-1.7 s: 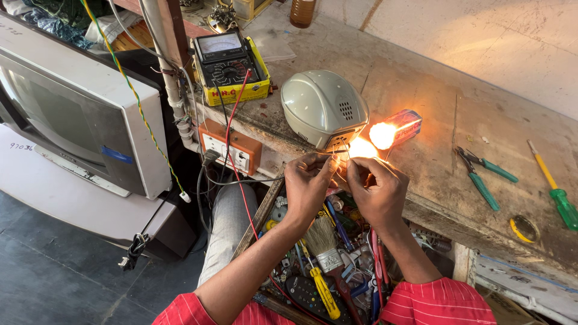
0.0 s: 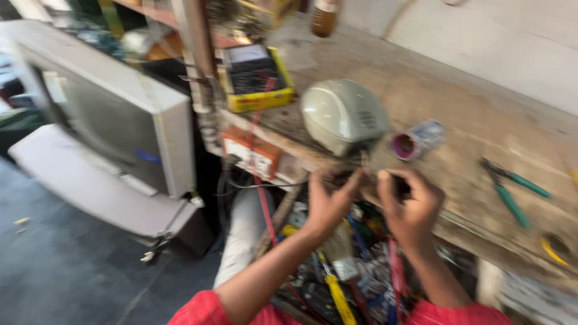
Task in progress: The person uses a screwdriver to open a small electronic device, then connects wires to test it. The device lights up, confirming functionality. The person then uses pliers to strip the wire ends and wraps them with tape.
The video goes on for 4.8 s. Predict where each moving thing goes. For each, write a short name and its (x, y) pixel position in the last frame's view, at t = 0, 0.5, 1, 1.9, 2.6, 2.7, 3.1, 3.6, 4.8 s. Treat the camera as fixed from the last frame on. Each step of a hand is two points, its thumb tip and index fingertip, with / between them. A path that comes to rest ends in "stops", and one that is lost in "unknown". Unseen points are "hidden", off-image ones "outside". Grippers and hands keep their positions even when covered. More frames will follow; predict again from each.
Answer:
Power Cell cardboard sleeve with test bulb: (417, 141) (415, 101) (413, 71) (417, 105) stops
black two-pin plug with cord: (232, 161) (232, 161) (232, 161) (232, 161) (232, 161) (232, 161) (232, 161) (215, 164) (317, 197)
left hand: (363, 173)/(365, 173) (351, 154)/(353, 153) (337, 150)/(338, 147) (324, 185)/(303, 148) (312, 173)/(292, 146) (309, 170)/(287, 144) (285, 159)/(263, 135) (212, 157)/(215, 178) (349, 191)/(343, 186)

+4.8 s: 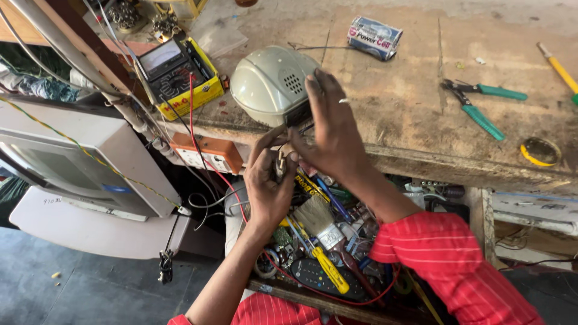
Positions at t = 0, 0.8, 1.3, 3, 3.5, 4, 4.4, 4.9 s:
black two-pin plug with cord: (280, 168) (270, 166) (271, 161) hidden (279, 173) (304, 183) (280, 156) (264, 152)
small glue tube with white nozzle: hidden hidden hidden hidden hidden hidden (313, 141) (292, 137)
left hand: (294, 153)/(286, 149) (288, 156)/(283, 136) (287, 153)/(287, 143) (305, 148)/(295, 134) (291, 163)/(290, 166) (320, 177)/(318, 175) (287, 148)/(280, 145) (267, 136)/(265, 154)
right hand: (294, 128)/(311, 75) (296, 131)/(306, 82) (293, 132)/(303, 81) outside unknown

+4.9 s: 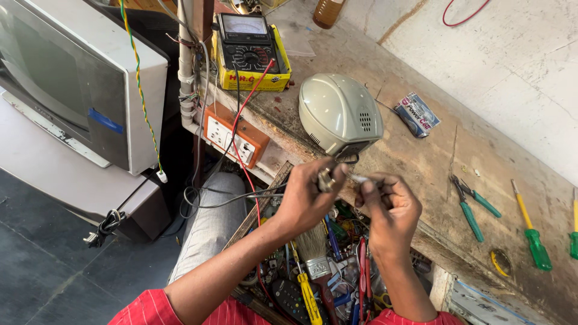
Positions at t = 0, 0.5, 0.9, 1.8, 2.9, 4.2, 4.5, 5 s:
black two-pin plug with cord: (326, 180) (336, 191) (318, 174) (321, 192) (331, 196) (330, 216) stops
small glue tube with white nozzle: (359, 180) (375, 166) (374, 169) (348, 187) (350, 190) (349, 200) stops
teal-handled wire cutter pliers: (471, 201) (471, 201) (471, 201) (461, 196) (392, 192) (374, 213) (366, 211) (362, 211)
left hand: (347, 170)/(331, 184) (341, 187)/(342, 174) (344, 170)/(339, 175) (349, 193)/(345, 192) (349, 197)/(342, 194) (347, 204)/(350, 197) (346, 206)/(347, 199) (344, 206)/(345, 200)
right hand: (367, 184)/(369, 178) (375, 173)/(379, 163) (374, 175)/(382, 165) (451, 198)/(479, 189) (420, 219)/(417, 210) (389, 239)/(411, 203) (382, 242)/(399, 202) (380, 243)/(397, 202)

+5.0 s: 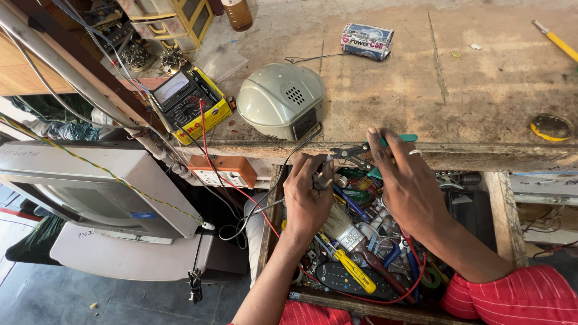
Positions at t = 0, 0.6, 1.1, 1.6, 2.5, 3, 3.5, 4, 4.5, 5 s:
black two-pin plug with cord: (321, 181) (321, 181) (322, 182) (323, 182) (320, 180) (312, 172) (314, 170) (310, 167) (302, 166) (294, 165)
small glue tube with white nozzle: (328, 160) (329, 160) (330, 161) (331, 161) (334, 160) (330, 154) (331, 153) (323, 148) (312, 141) (295, 115)
teal-handled wire cutter pliers: (366, 154) (365, 155) (366, 155) (367, 154) (368, 162) (429, 117) (447, 103) stops
left hand: (328, 164)/(327, 158) (330, 165)/(328, 159) (331, 166)/(329, 159) (332, 166)/(330, 160) (333, 164)/(330, 158) (331, 159)/(327, 157) (333, 158)/(329, 156) (324, 155)/(321, 152) (308, 166)/(299, 140) (297, 169)/(276, 131)
right hand: (393, 173)/(375, 131) (394, 172)/(376, 131) (397, 172)/(377, 132) (397, 174)/(377, 129) (394, 179)/(379, 152) (443, 148)/(442, 101) (434, 123)/(453, 83) (363, 140)/(359, 129) (314, 144)/(314, 136) (294, 119)/(295, 109)

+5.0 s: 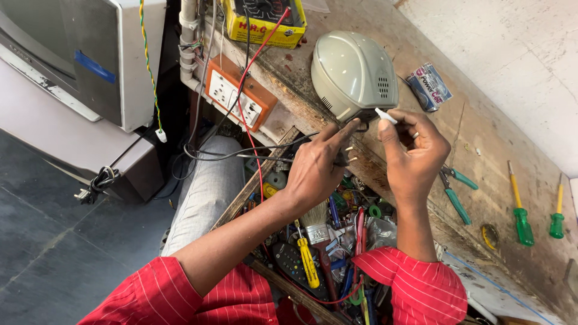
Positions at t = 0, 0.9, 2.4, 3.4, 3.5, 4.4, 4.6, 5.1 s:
black two-pin plug with cord: (343, 156) (343, 156) (347, 167) (350, 172) (350, 172) (346, 168) (345, 167) (294, 126)
small glue tube with white nozzle: (387, 116) (370, 117) (392, 144) (394, 149) (394, 149) (391, 144) (395, 142) (352, 117)
left hand: (339, 161)/(356, 115) (339, 160)/(354, 114) (350, 164)/(369, 131) (359, 163)/(369, 136) (359, 161)/(369, 136) (343, 171)/(365, 135) (341, 170)/(360, 133) (309, 112)/(302, 104)
right hand: (383, 120)/(390, 112) (371, 121)/(378, 117) (393, 151)/(393, 146) (395, 154)/(392, 148) (395, 154)/(392, 148) (393, 152)/(393, 146) (393, 147)/(396, 142) (352, 123)/(359, 117)

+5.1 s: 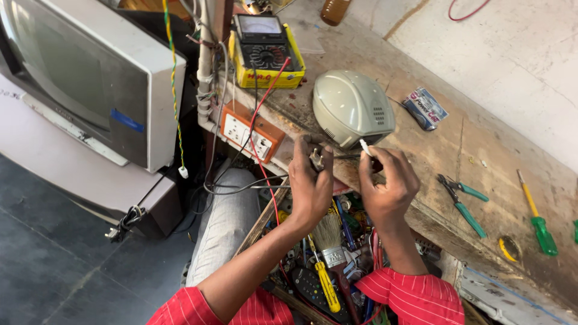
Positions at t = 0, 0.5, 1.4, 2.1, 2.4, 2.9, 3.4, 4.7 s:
black two-pin plug with cord: (316, 160) (304, 153) (305, 151) (305, 152) (304, 152) (305, 152) (357, 188) (357, 202)
small glue tube with white nozzle: (366, 148) (369, 145) (376, 147) (365, 147) (362, 144) (380, 143) (402, 190) (384, 207)
left hand: (328, 147)/(321, 140) (317, 145)/(307, 139) (316, 143)/(308, 140) (317, 143)/(307, 140) (317, 142)/(308, 139) (319, 142)/(310, 140) (379, 185)/(372, 180) (382, 202)/(384, 197)
right hand: (366, 153)/(372, 148) (370, 148)/(375, 143) (374, 148)/(379, 146) (365, 150)/(370, 148) (363, 148)/(367, 143) (381, 146)/(386, 143) (402, 194)/(405, 189) (384, 213)/(382, 208)

